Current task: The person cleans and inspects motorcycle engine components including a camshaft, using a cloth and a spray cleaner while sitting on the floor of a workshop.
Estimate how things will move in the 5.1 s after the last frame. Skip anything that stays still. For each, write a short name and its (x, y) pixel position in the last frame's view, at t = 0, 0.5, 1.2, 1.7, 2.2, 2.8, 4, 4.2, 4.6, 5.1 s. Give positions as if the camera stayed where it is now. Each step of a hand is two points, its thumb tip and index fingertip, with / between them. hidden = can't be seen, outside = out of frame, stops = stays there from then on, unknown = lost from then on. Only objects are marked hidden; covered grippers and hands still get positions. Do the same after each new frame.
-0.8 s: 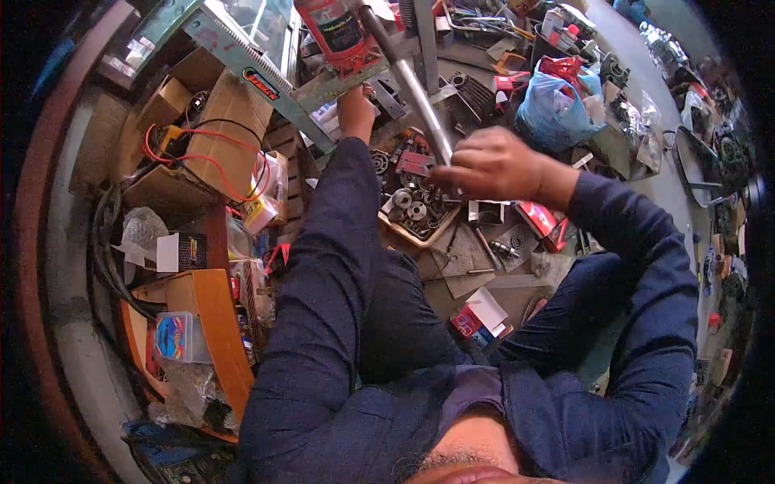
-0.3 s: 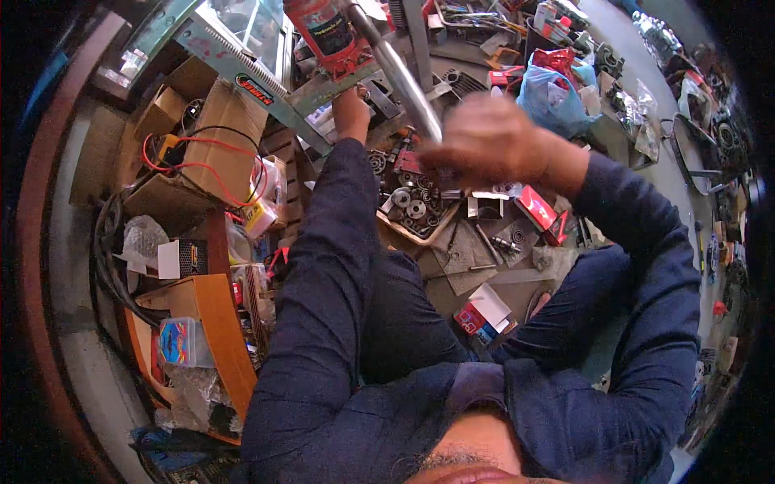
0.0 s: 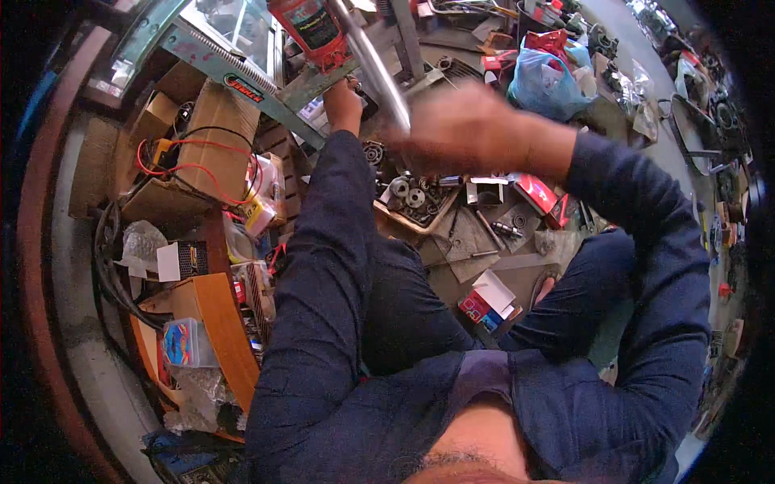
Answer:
steel pipe jack handle: (375, 70) (406, 16) (373, 22) stops
short steel camshaft: hidden hidden (434, 130) (451, 180) hidden hidden (355, 147) (356, 144) (410, 183) (452, 195)
left hand: (346, 86)/(348, 76) (358, 89)/(355, 88) (435, 128)/(433, 122) (455, 192)/(455, 178) (439, 222)/(440, 220) (356, 168)/(350, 167) (364, 153)/(360, 142) (365, 154)/(361, 145) (411, 178)/(411, 176) (445, 206)/(457, 200)
right hand: (419, 151)/(405, 135) (371, 4)/outside (446, 122)/(429, 122) (580, 171)/(576, 171) (575, 195)/(574, 193) (472, 240)/(473, 238) (560, 246)/(565, 243) (567, 242)/(569, 238) (557, 251)/(551, 240) (549, 252)/(548, 250)

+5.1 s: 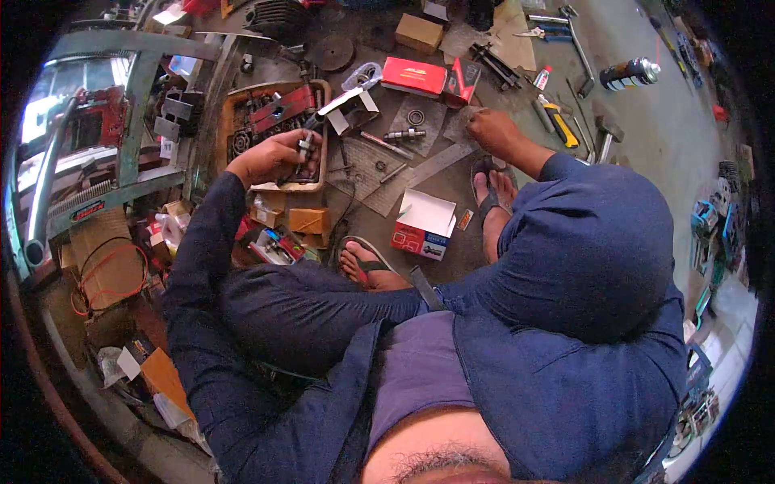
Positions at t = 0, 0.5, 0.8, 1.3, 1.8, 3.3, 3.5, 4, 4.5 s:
short steel camshaft: (305, 145) (292, 129) (294, 120) (370, 91) (373, 96) outside outside hidden hidden
small steel bearing: hidden hidden hidden (402, 66) (397, 79) outside outside hidden hidden
left hand: (301, 163)/(317, 144) (285, 140)/(306, 112) (291, 140)/(305, 105) (352, 99)/(377, 90) (353, 103)/(378, 99) outside outside (95, 447)/(88, 435) unknown
right hand: (478, 130)/(476, 128) (484, 125)/(483, 121) (483, 111)/(479, 103) (416, 66)/(395, 61) (408, 89)/(394, 75) outside unknown

